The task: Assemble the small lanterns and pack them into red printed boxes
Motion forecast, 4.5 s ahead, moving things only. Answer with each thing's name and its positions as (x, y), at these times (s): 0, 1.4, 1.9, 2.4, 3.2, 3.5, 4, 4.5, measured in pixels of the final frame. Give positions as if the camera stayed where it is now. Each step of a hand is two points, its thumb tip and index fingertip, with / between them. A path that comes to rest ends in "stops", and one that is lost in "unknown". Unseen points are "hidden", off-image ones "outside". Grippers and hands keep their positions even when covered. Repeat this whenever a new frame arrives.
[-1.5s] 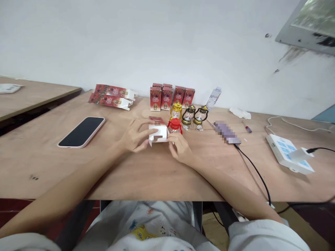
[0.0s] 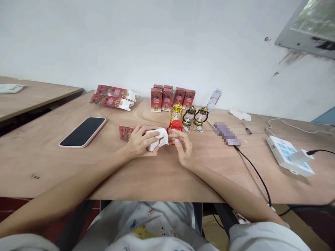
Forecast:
red printed cardboard box: (150, 137) (152, 141) (153, 141) (155, 140) (155, 127) (153, 122) (157, 129) (164, 137)
small red lantern: (176, 129) (176, 129) (176, 129) (176, 129) (176, 129) (174, 131) (185, 127) (173, 111)
left hand: (159, 145)/(157, 142) (163, 150)/(163, 147) (165, 153)/(165, 140) (164, 157)/(163, 147) (159, 140)/(144, 108) (158, 135)/(144, 106) (159, 138)/(153, 114) (167, 146)/(162, 115)
right hand: (175, 141)/(171, 131) (163, 145)/(166, 141) (164, 144)/(167, 139) (162, 150)/(164, 131) (160, 153)/(153, 150) (171, 139)/(180, 123) (187, 125)/(191, 120) (180, 104)/(178, 105)

